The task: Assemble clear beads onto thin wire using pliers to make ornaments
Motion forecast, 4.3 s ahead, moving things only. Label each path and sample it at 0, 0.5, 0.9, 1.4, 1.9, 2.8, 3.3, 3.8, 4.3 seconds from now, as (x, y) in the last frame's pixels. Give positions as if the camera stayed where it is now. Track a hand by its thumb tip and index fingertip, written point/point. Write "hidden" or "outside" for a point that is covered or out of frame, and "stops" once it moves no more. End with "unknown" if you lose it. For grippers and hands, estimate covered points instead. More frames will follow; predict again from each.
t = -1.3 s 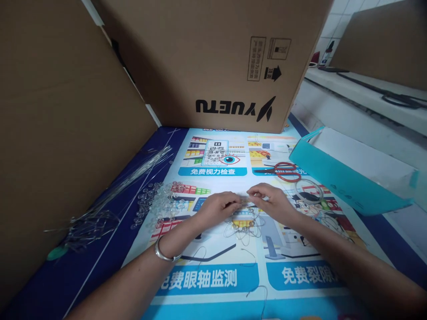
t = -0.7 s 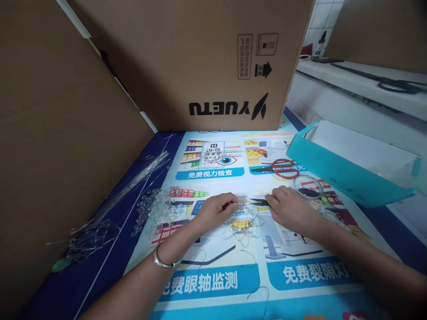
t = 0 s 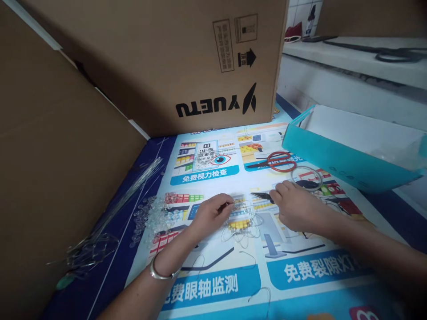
black needle-nose pliers: (264, 196) (268, 202) (255, 212) (251, 212) (250, 210) stops
right hand: (279, 210)/(273, 197) (277, 208)/(277, 203) (263, 218)/(264, 212) (262, 216)/(262, 213) (264, 211)/(262, 209) (260, 208)/(257, 206) stops

